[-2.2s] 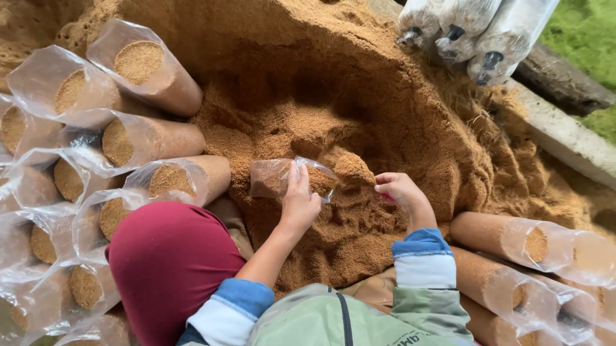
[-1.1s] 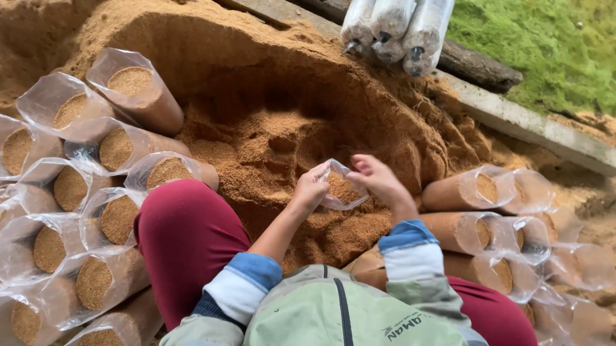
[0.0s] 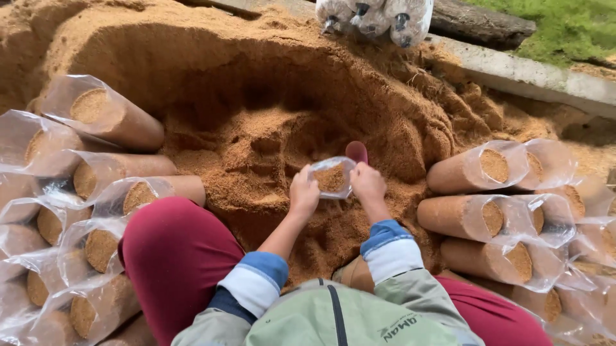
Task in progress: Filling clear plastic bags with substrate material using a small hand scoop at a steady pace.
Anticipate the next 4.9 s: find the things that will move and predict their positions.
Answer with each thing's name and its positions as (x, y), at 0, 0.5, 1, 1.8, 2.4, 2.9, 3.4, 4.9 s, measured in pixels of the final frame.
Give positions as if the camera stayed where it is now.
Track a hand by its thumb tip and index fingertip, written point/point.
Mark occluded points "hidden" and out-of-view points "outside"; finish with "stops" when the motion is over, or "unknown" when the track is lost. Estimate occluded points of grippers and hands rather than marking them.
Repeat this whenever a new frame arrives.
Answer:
clear plastic bag of substrate: (331, 179) (328, 173) (328, 174) (267, 203) (280, 198) (274, 197) (272, 198) (267, 199)
left hand: (318, 180)/(312, 164) (317, 164)/(315, 153) (315, 166)/(314, 155) (263, 217)/(259, 197) (258, 209)/(258, 192) (255, 207)/(257, 192) (254, 208)/(261, 198) (251, 204)/(254, 189)
right hand: (351, 171)/(355, 174) (350, 168)/(350, 168) (346, 157)/(352, 157) (267, 189)/(270, 189) (282, 197)/(293, 186) (274, 188)/(277, 188) (278, 195)/(283, 199) (262, 193)/(268, 191)

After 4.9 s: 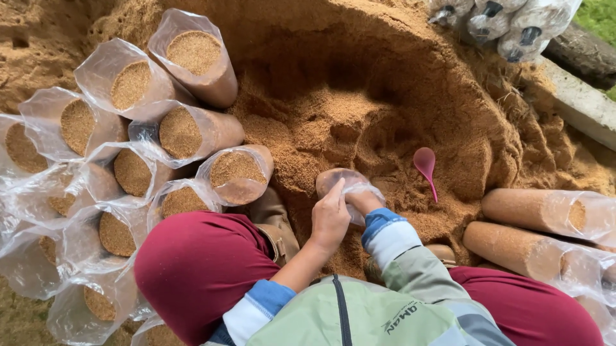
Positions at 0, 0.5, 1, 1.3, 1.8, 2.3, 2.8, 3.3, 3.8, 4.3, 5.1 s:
clear plastic bag of substrate: (344, 189) (341, 185) (345, 192) (344, 188) (345, 188) (343, 188) (360, 181) (362, 188) (357, 190) (355, 190) (353, 187)
small pink scoop: (426, 168) (426, 168) (426, 168) (426, 168) (426, 168) (426, 168) (426, 168) (426, 168) (418, 161) (397, 169) (363, 150)
left hand: (341, 195)/(344, 178) (347, 199)/(347, 182) (342, 193)/(342, 178) (345, 196)/(346, 182) (341, 189)/(341, 174) (340, 184)/(340, 172) (350, 186)/(351, 161) (345, 199)/(349, 173) (344, 199)/(338, 174) (333, 199)/(336, 172) (335, 198)/(337, 175)
right hand: (330, 180)/(333, 177) (337, 187)/(343, 182) (336, 189)/(335, 186) (322, 175)/(326, 179) (331, 188)/(331, 184) (339, 191)/(343, 186) (375, 174)/(383, 172) (376, 175)/(383, 176) (406, 173)/(411, 170) (400, 175)/(403, 177) (369, 157)/(364, 149)

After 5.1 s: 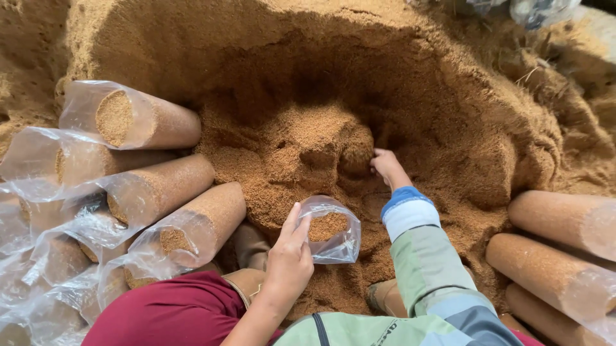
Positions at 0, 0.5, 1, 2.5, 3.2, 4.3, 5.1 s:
clear plastic bag of substrate: (326, 229) (335, 230) (336, 218) (333, 233) (334, 234) (333, 230) (338, 226)
small pink scoop: (364, 156) (393, 178) (381, 217) (371, 178) (378, 214) (364, 181) (403, 193)
left hand: (304, 244)/(307, 216) (314, 233)/(329, 205) (332, 218)/(339, 186) (319, 247)/(330, 211) (329, 241)/(337, 196) (313, 250)/(322, 214) (327, 235)/(334, 197)
right hand: (374, 163)/(369, 152) (399, 187)/(394, 175) (397, 234)/(386, 223) (378, 189)/(383, 178) (391, 236)/(387, 219) (368, 191)/(371, 182) (419, 212)/(416, 197)

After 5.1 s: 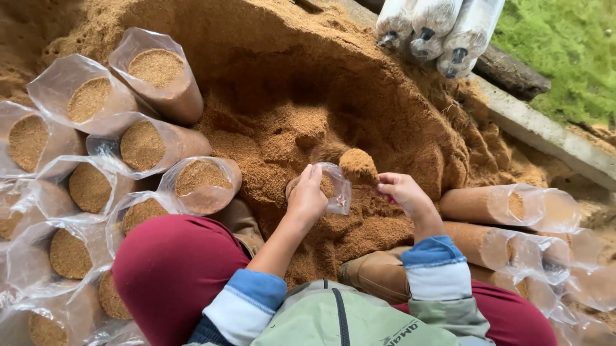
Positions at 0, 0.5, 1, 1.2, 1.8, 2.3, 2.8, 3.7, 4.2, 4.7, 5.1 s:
small pink scoop: (367, 173) (348, 183) (369, 162) (338, 160) (356, 164) (361, 181) (372, 161) (340, 165) (368, 174) (373, 172) (390, 175)
left hand: (317, 194)/(320, 168) (316, 196)/(320, 167) (313, 206)/(317, 179) (311, 205)/(317, 180) (318, 196)/(322, 172) (324, 189)/(327, 163) (321, 197)/(324, 172) (316, 201)/(322, 176) (321, 191)/(325, 163) (320, 193)/(325, 165) (321, 197)/(332, 168)
right hand: (379, 186)/(375, 177) (360, 198)/(357, 188) (373, 173)/(374, 167) (348, 171)/(348, 163) (364, 174)/(361, 165) (376, 194)/(372, 187) (385, 177)/(384, 169) (349, 171)/(349, 165) (387, 185)/(380, 180) (382, 192)/(386, 181) (340, 181)/(345, 169)

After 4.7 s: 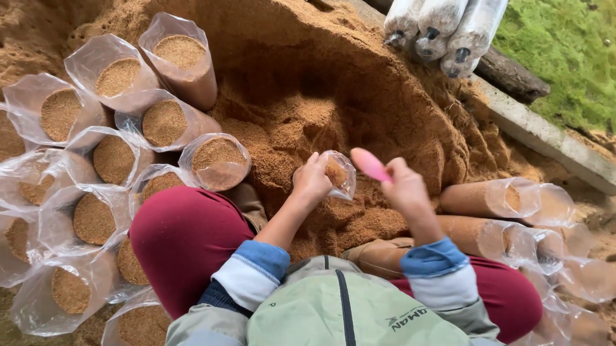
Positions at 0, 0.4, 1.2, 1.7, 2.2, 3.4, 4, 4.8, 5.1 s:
clear plastic bag of substrate: (331, 175) (335, 179) (329, 180) (330, 178) (325, 189) (329, 166) (308, 138) (302, 153) (300, 149)
small pink scoop: (373, 167) (392, 173) stops
left hand: (322, 181)/(327, 157) (322, 184)/(333, 158) (312, 181)/(315, 165) (318, 170)/(320, 167) (314, 175)/(314, 173) (313, 155)/(320, 156) (286, 127)/(287, 117) (280, 138)/(282, 138) (284, 136)/(282, 140)
right hand: (380, 184)/(385, 174) (341, 174)/(346, 164) (352, 173)/(351, 171) (349, 172)/(353, 167) (344, 177)/(345, 172) (357, 147)/(354, 152) (328, 128)/(326, 128) (320, 141)/(322, 133) (303, 172)/(300, 160)

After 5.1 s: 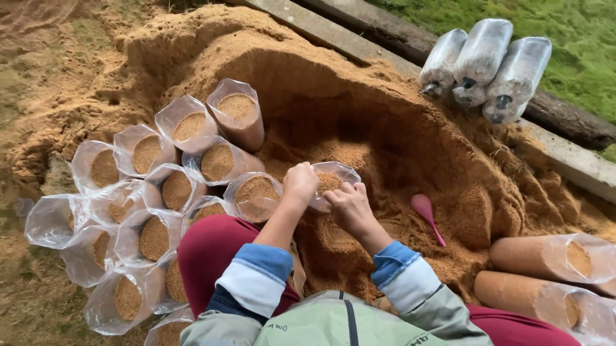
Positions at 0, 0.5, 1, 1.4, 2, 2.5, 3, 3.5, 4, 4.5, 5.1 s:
clear plastic bag of substrate: (328, 185) (325, 183) (318, 189) (317, 190) (318, 189) (322, 189) (327, 181) stops
small pink scoop: (424, 212) (414, 205) (415, 222) (403, 184) (385, 162) (364, 189) (384, 171) (363, 170) (386, 161) (364, 210) (388, 175)
left hand: (314, 173)/(313, 176) (310, 198)/(310, 182) (309, 202)/(301, 191) (310, 209)/(298, 198) (299, 214)/(302, 198) (302, 205)/(302, 207) (309, 191)/(311, 196) (323, 182)/(326, 189) (312, 199)/(314, 202) (309, 197)/(313, 199) (316, 197)/(318, 200)
right hand: (330, 206)/(327, 195) (411, 198)/(413, 194) (418, 236)/(425, 233) (407, 195)/(407, 192) (389, 176)/(388, 165) (373, 200)/(370, 193) (394, 184)/(389, 178) (382, 184)/(373, 179) (394, 181)/(394, 175) (366, 221)/(369, 214) (400, 188)/(398, 182)

